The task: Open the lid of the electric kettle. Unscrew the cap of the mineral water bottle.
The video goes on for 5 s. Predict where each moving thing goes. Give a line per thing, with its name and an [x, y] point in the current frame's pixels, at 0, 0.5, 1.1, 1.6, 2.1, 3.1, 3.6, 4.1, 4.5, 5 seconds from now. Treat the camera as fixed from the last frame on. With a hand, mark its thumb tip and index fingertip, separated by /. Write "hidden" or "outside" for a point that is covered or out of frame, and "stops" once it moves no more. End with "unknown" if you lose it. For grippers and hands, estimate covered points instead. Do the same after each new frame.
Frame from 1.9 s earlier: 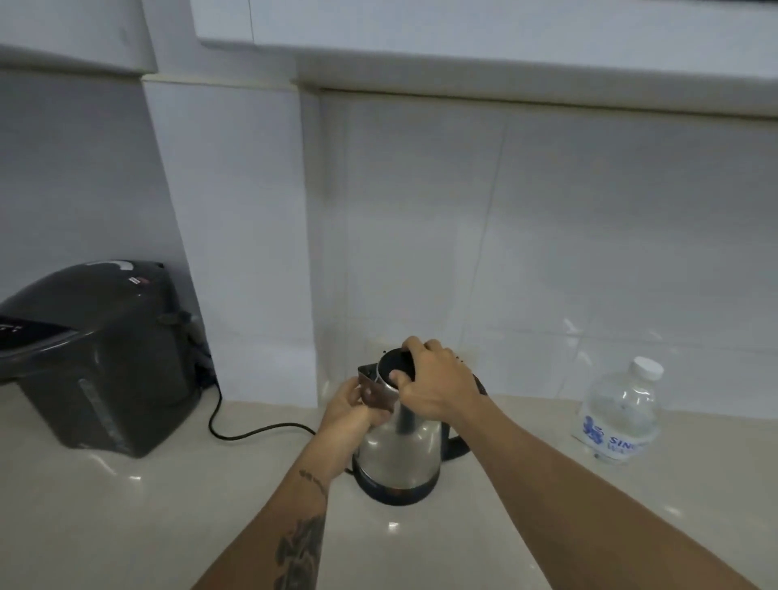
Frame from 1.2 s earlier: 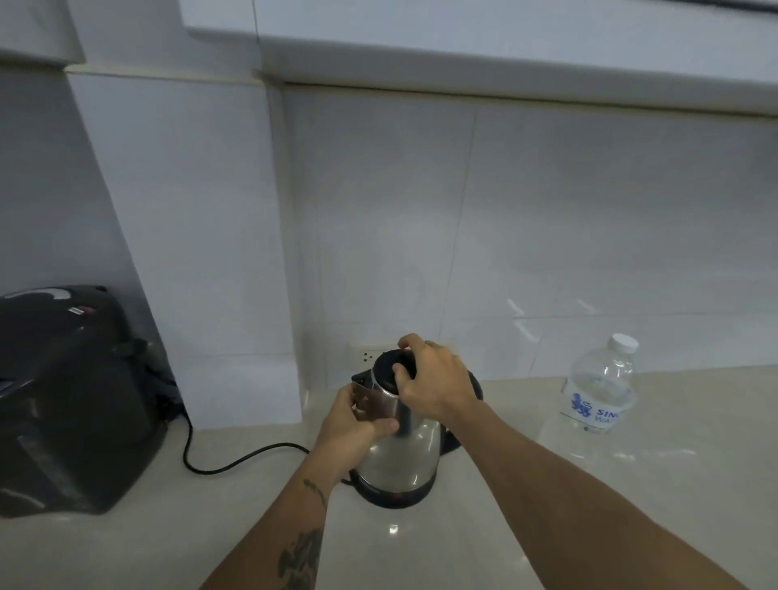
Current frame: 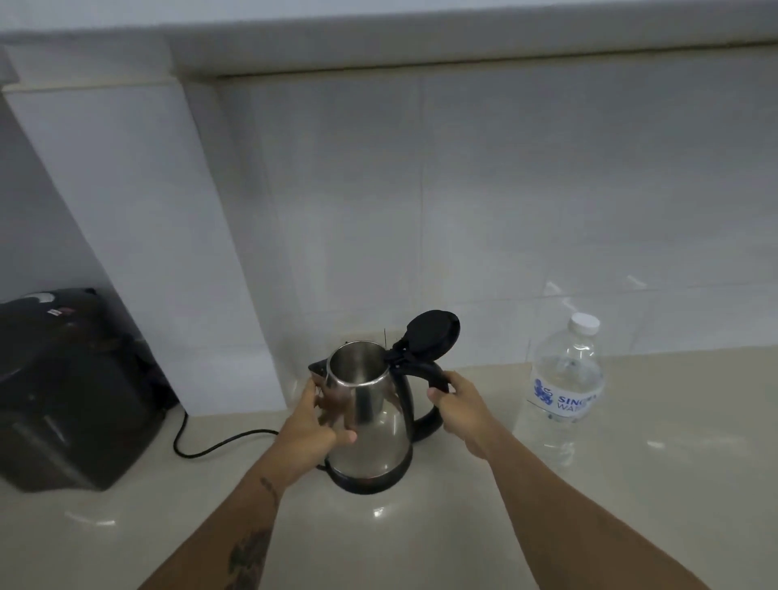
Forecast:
stainless steel electric kettle: [367, 417] [366, 412] [347, 534] [350, 529] stops
clear plastic water bottle: [560, 401] [560, 401] [560, 401] [560, 401] [560, 401] [560, 401] [585, 453] outside outside outside
white bottle cap: [585, 324] [585, 324] [585, 324] [585, 324] [585, 324] [585, 325] [624, 379] [612, 472] [599, 493] [628, 522]
left hand: [358, 441]/[340, 383] [357, 441]/[322, 367] [332, 586]/[317, 492] [340, 577]/[316, 490] [291, 512]/[274, 463] [574, 350]/[559, 311] [604, 443]/[566, 379] outside/[557, 471] outside/[554, 496] outside/[565, 511]
right hand: [434, 391]/[429, 378] [444, 389]/[439, 375] [443, 493]/[439, 477] [443, 497]/[440, 477] [493, 511]/[489, 478] [587, 333]/[576, 309] [600, 388]/[631, 376] [584, 477]/[611, 469] [589, 512]/[570, 476] [705, 553]/[592, 508]

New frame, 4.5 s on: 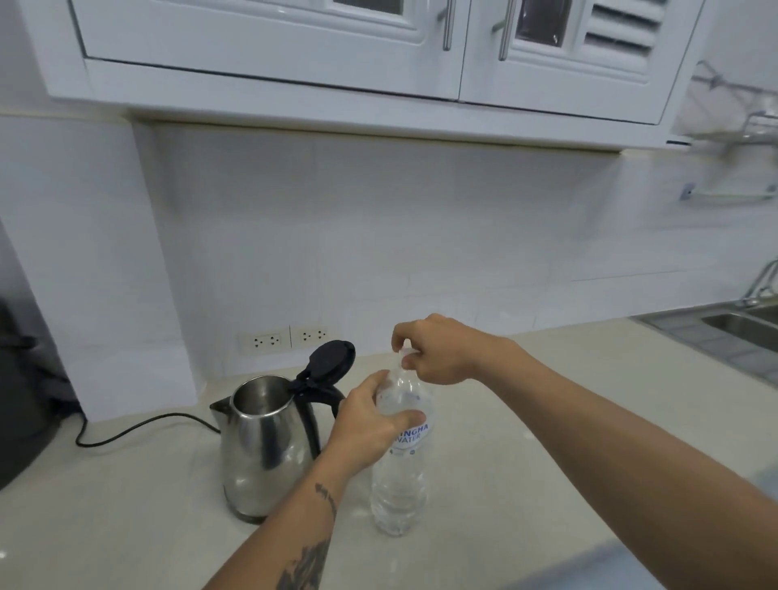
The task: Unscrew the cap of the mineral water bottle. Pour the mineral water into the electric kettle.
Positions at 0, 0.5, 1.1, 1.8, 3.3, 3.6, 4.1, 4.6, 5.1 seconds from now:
clear plastic water bottle: [401, 450] [405, 453] [403, 451] [398, 449] [366, 458] [371, 471] [376, 478] [388, 477] [394, 473]
left hand: [428, 419]/[396, 377] [428, 427]/[400, 381] [428, 427]/[394, 379] [424, 428]/[389, 382] [233, 377]/[233, 361] [219, 450]/[205, 427] [256, 477]/[229, 429] stops
right hand: [402, 360]/[397, 352] [445, 361]/[403, 357] [461, 460]/[450, 448] [446, 465]/[434, 430] [307, 418]/[317, 327] [292, 437]/[288, 348] [298, 454]/[286, 371] [306, 452]/[288, 374] [310, 448]/[292, 371]

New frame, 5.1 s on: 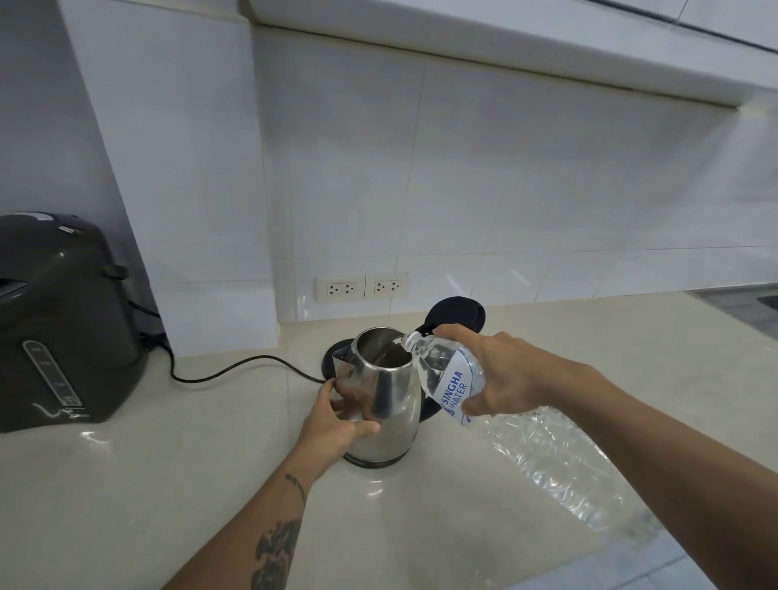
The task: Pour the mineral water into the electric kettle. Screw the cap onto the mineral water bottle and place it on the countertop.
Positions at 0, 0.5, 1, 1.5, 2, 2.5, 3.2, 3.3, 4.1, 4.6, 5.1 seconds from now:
stainless steel electric kettle: [382, 399] [382, 399] [382, 398] [382, 398] [382, 398] [382, 398] [381, 399] [382, 399] [376, 401] [395, 388] [395, 388]
clear plastic water bottle: [526, 435] [529, 434] [529, 431] [529, 431] [530, 433] [530, 433] [528, 434] [527, 434] [507, 441] [561, 363] [576, 327]
left hand: [381, 428]/[338, 378] [380, 427]/[340, 378] [378, 429]/[340, 379] [378, 429]/[341, 379] [376, 430]/[340, 382] [377, 432]/[341, 384] [378, 433]/[341, 385] [377, 432]/[340, 384] [355, 393]/[332, 361] [512, 286]/[503, 253] [575, 287]/[548, 280]
right hand: [463, 408]/[433, 328] [464, 407]/[432, 328] [462, 406]/[429, 328] [461, 407]/[428, 330] [464, 410]/[430, 330] [464, 408]/[431, 329] [461, 411]/[427, 332] [461, 410]/[426, 332] [446, 404]/[426, 323] [537, 341]/[570, 268] [554, 327]/[578, 271]

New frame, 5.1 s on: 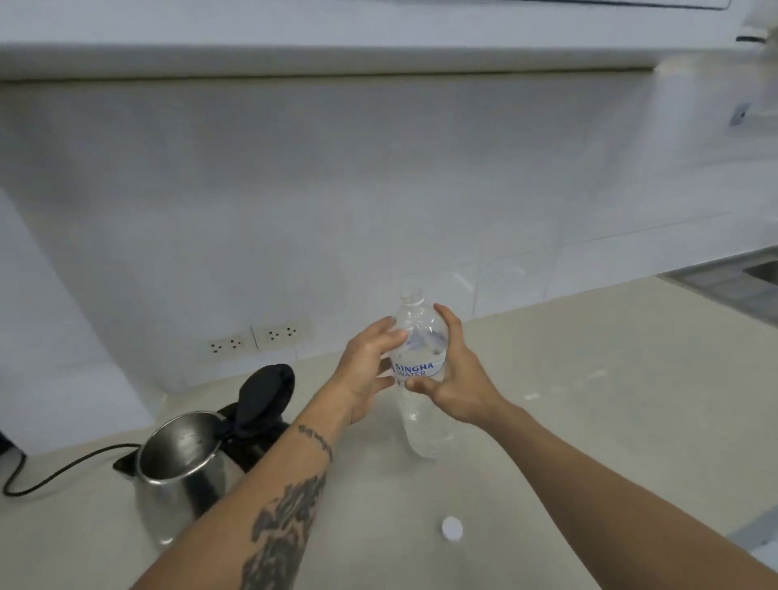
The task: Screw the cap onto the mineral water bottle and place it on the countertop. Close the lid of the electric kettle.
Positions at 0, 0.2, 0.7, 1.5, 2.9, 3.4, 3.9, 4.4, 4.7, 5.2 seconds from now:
stainless steel electric kettle: [185, 480] [185, 480] [185, 480] [185, 480] [185, 480] [185, 480] [185, 480] [177, 515] [177, 514] [185, 510]
white bottle cap: [452, 528] [452, 528] [452, 528] [487, 348] [435, 300] stops
left hand: [411, 333]/[401, 320] [419, 347]/[402, 323] [444, 358]/[412, 326] [440, 366]/[414, 330] [438, 367]/[416, 332] [297, 357]/[307, 326] [103, 451]/[104, 417] [159, 516]/[156, 470] [152, 517]/[153, 475] [159, 519]/[156, 469]
right hand: [401, 383]/[434, 304] [409, 383]/[441, 312] [447, 471]/[456, 417] [483, 354]/[475, 343] [419, 308]/[437, 295] [357, 336]/[355, 300] [257, 414]/[246, 396] [151, 474]/[154, 415] [143, 452]/[169, 404] [154, 437]/[185, 427]

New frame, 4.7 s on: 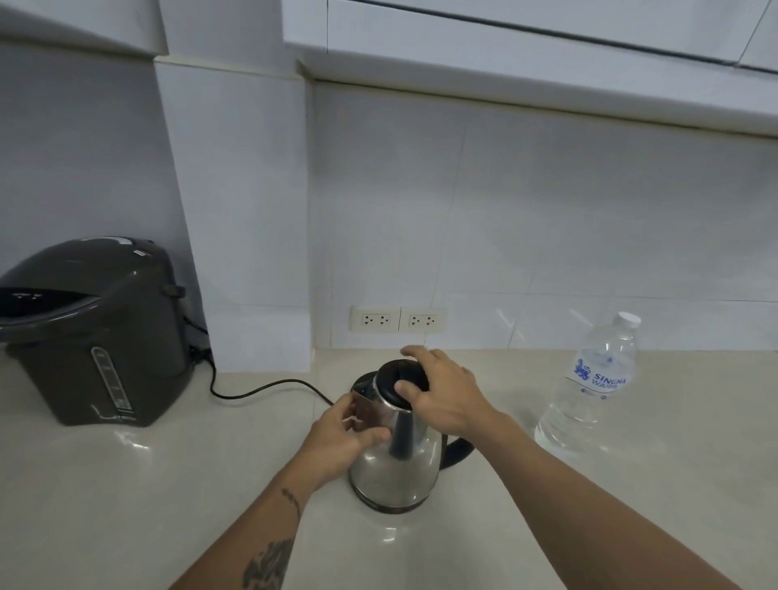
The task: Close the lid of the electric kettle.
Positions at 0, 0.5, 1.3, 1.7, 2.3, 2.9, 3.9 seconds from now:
stainless steel electric kettle: [397, 440] [399, 441] [401, 439] [401, 404] [393, 360] stops
left hand: [391, 436]/[378, 404] [391, 439]/[378, 401] [403, 471]/[383, 413] [400, 423]/[383, 381] [393, 366]/[377, 331] [392, 370]/[375, 337] [389, 372]/[377, 341]
right hand: [397, 382]/[402, 351] [397, 373]/[408, 373] [469, 411]/[467, 407] [467, 376]/[466, 374] [447, 330]/[449, 330] [447, 341]/[447, 332] [458, 349]/[452, 316]

